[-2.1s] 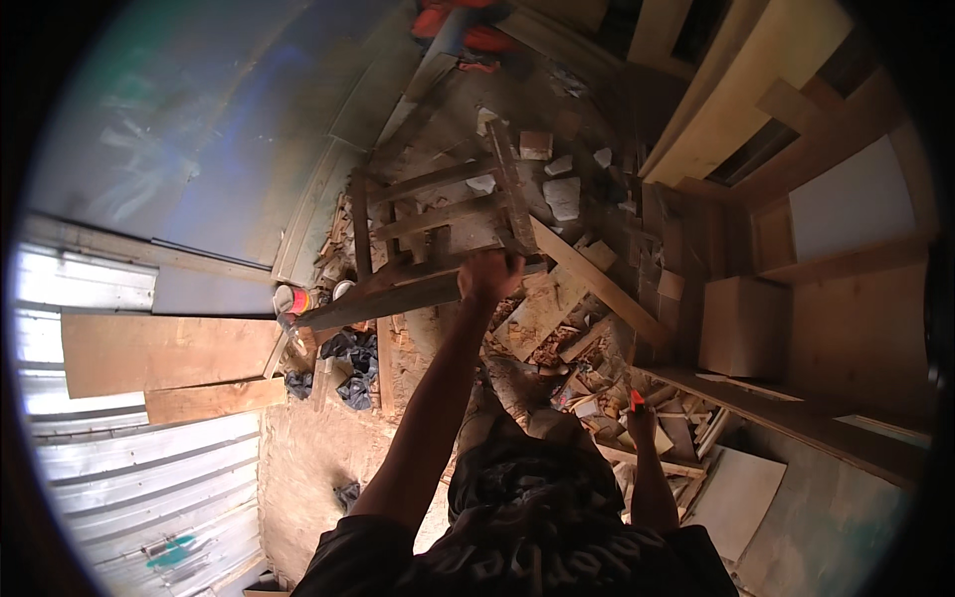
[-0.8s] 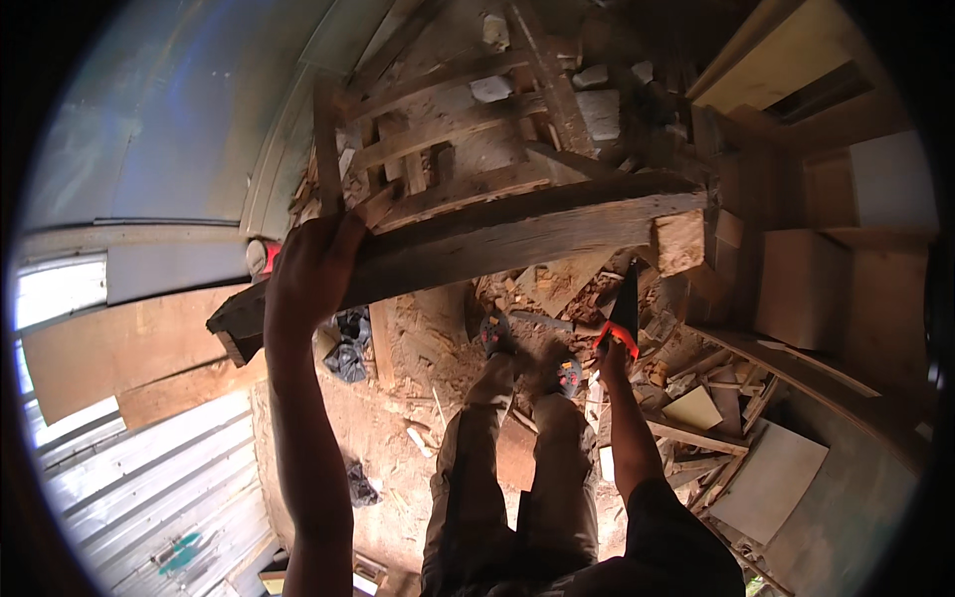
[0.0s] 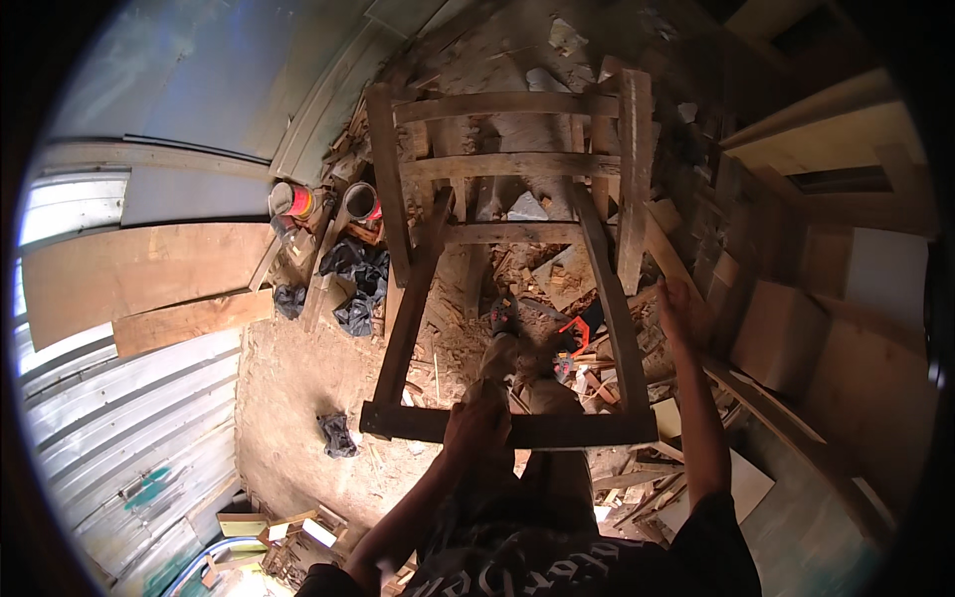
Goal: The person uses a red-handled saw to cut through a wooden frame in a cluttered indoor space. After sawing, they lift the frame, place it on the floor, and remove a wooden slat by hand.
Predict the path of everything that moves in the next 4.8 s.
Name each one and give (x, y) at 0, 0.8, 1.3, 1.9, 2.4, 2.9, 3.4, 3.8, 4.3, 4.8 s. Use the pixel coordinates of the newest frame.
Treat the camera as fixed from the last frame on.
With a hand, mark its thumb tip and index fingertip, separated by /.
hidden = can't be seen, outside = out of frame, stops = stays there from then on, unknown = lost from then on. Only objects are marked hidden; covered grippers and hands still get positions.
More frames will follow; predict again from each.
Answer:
wooden chair frame: (510, 234) (508, 247) (510, 231) (514, 172) (512, 177) (518, 183) (518, 184) (516, 174) (521, 127) (519, 136)
left hand: (507, 418)/(500, 416) (359, 235)/(379, 230) (330, 242)/(354, 227) (371, 167)/(380, 157) (369, 189)/(384, 177) (375, 191)/(390, 180) (441, 331)/(448, 338) (439, 324)/(447, 317) (450, 274)/(464, 269) (485, 267)/(468, 253)
right hand: (661, 280)/(669, 278) (673, 262)/(677, 258) (700, 275)/(704, 272) (660, 198)/(656, 202) (666, 203)/(661, 196) (660, 215)/(654, 209) (586, 347)/(585, 358) (571, 329)/(554, 328) (575, 283)/(568, 285) (557, 280)/(579, 270)

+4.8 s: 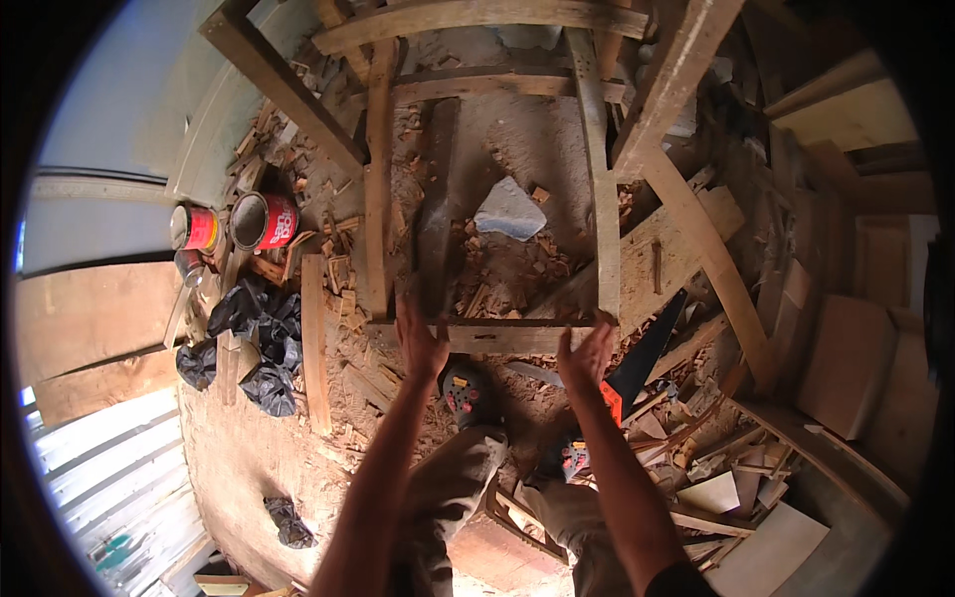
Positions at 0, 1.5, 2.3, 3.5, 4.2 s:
wooden chair frame: (485, 84) (485, 84) (465, 94) (501, 115) (572, 192)
dark wooden beam: (436, 216) (436, 216) (430, 226) (416, 254) (416, 254)
left hand: (442, 314)/(411, 292) (420, 359)/(393, 353) (426, 356)/(396, 344) (379, 289)/(353, 280) (540, 358)/(540, 328)
right hand: (568, 329)/(606, 308) (509, 352)/(524, 308) (476, 336)/(458, 306) (628, 321)/(618, 325) (662, 419)/(681, 424)

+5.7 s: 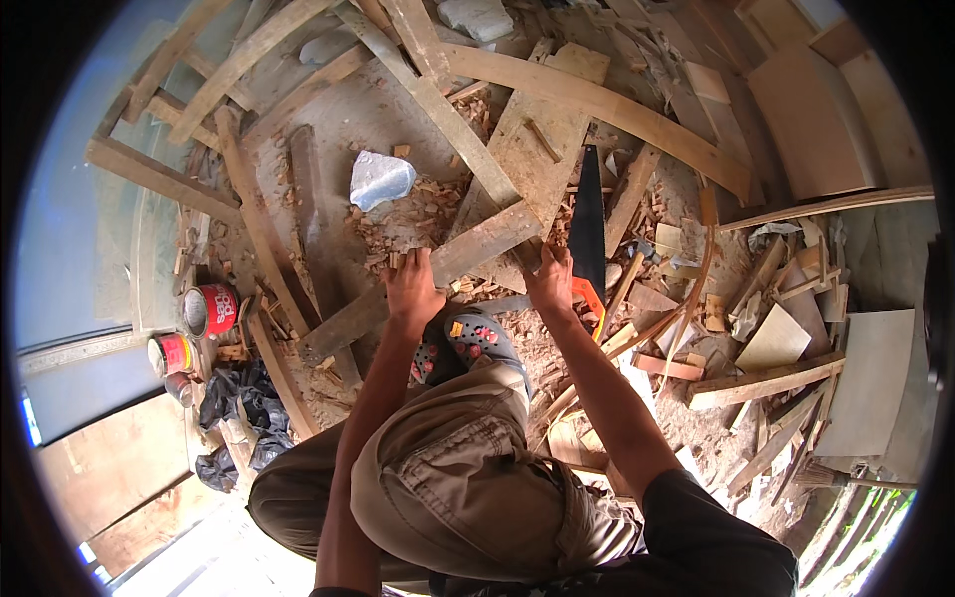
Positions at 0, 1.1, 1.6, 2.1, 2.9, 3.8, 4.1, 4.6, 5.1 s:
wooden chair frame: (306, 93) (284, 109) (277, 117) (293, 100) (339, 103) (310, 94) (305, 95) (302, 98) (297, 96)
small dark wood block: (528, 254) (533, 250) (544, 237) (538, 245) hidden hidden hidden hidden hidden
small pale wood block: hidden hidden hidden hidden (663, 324) (663, 324) (682, 328) (706, 327) (543, 256)
left hand: (436, 287)/(425, 254) (454, 297)/(426, 245) (460, 292)/(434, 241) (458, 291)/(431, 244) (475, 206)/(475, 176) (453, 286)/(428, 239) (448, 277)/(427, 237) (448, 283)/(429, 244) (443, 284)/(427, 245)
right hand: (526, 271)/(543, 243) (526, 270)/(559, 236) (530, 247)/(562, 221) (527, 254)/(558, 234) (639, 369)/(647, 344) (651, 334)/(673, 333) (656, 336)/(680, 345) (684, 335)/(714, 345) (538, 284)/(553, 252)

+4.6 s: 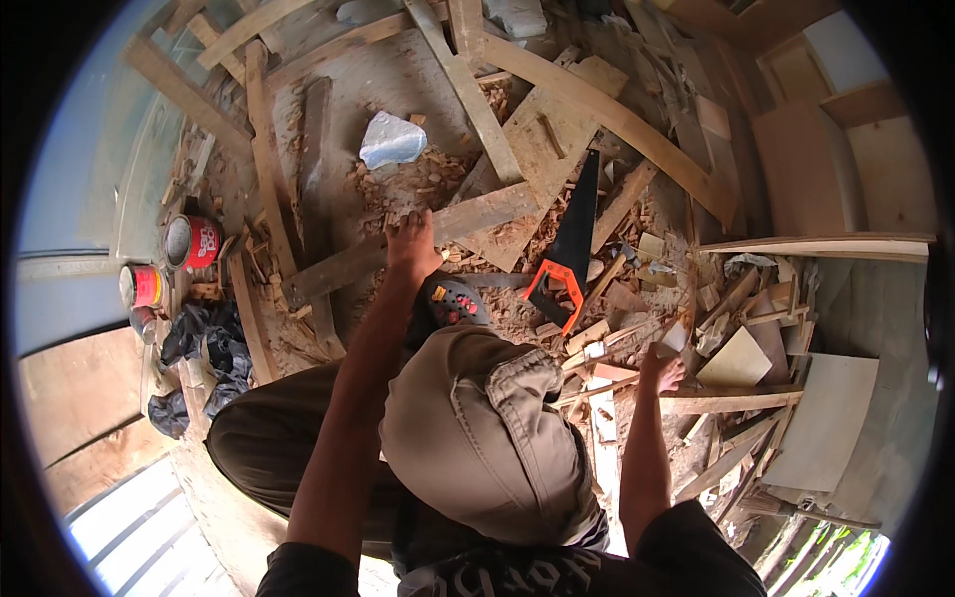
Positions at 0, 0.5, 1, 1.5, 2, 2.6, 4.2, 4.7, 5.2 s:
wooden chair frame: (340, 48) (337, 44) (339, 50) (331, 49) (322, 48) (319, 53) (336, 54) (326, 62) (330, 54)
small pale wood block: (671, 337) (528, 244) (525, 233) hidden hidden hidden hidden hidden hidden
left hand: (436, 252)/(424, 211) (430, 252)/(422, 212) (439, 257)/(425, 204) (383, 268)/(373, 248) (364, 232)/(356, 222) (362, 236)/(359, 258) (384, 233)/(376, 256) (388, 232)/(385, 251) (316, 211)/(283, 208)
right hand: (649, 340)/(678, 354) (520, 267)/(539, 240) (512, 244)/(538, 219) (521, 222)/(537, 204) (461, 202)/(472, 192) (463, 214)/(469, 205) (533, 240)/(558, 211) (487, 197)/(491, 187) (496, 149)/(527, 121)

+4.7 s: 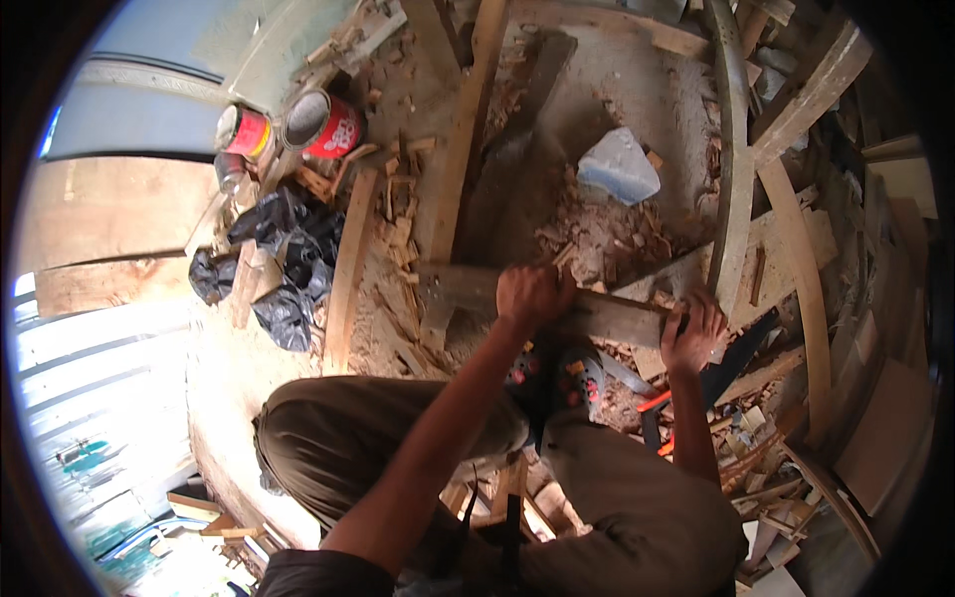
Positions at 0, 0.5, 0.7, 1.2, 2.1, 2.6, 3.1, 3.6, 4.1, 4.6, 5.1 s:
light wooden slat: (348, 272) (348, 272) (348, 272) (348, 272) (285, 227) (64, 370) (478, 275) (612, 182) (593, 179) (614, 196) (607, 198)
left hand: (567, 271)/(550, 284) (505, 198)/(467, 170) (474, 207)/(431, 199) (429, 211)/(410, 189) (295, 242)/(308, 235) (165, 363)/(126, 264) (429, 345)/(379, 219) (426, 160)/(425, 153) (429, 160)/(436, 157) (414, 183)/(419, 178) (418, 183)/(425, 177)
right hand: (679, 306)/(687, 296) (714, 260)/(755, 256) (710, 260)/(746, 257) (722, 253)/(754, 249) (660, 261)/(687, 217) unknown

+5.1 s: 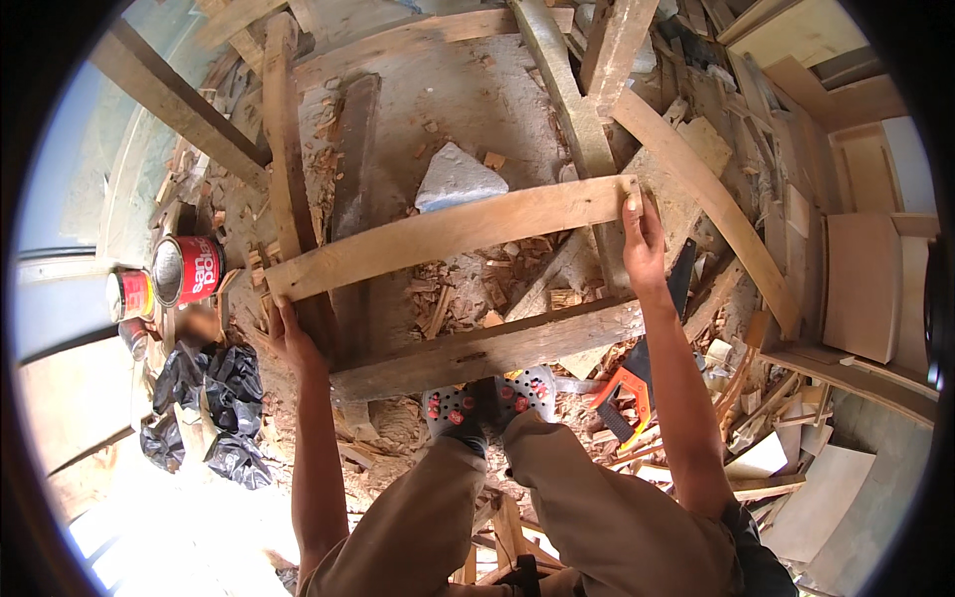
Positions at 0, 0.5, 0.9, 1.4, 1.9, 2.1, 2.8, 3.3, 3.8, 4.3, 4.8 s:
light wooden slat: (451, 231) (434, 207) (429, 207) (450, 241) (457, 275) (459, 276) (461, 261) (449, 264) (448, 264) (454, 264) (460, 260)
left hand: (277, 299)/(283, 287) (273, 289)/(272, 278) (289, 277)/(276, 263) (299, 310)/(293, 295) (306, 333)/(300, 325) (305, 334)/(301, 324) (298, 331)/(296, 319) (294, 326)/(302, 317) (295, 326)/(287, 310) (273, 309)/(288, 304) (275, 261)/(290, 278)
right hand: (632, 199)/(628, 184) (625, 174)/(618, 165) (631, 171)/(626, 170) (640, 204)/(645, 190) (642, 246)/(649, 236) (642, 248)/(649, 236) (639, 226)/(640, 217) (642, 222)/(636, 218) (638, 219)/(652, 211) (654, 196)/(650, 194) (603, 162)/(620, 168)

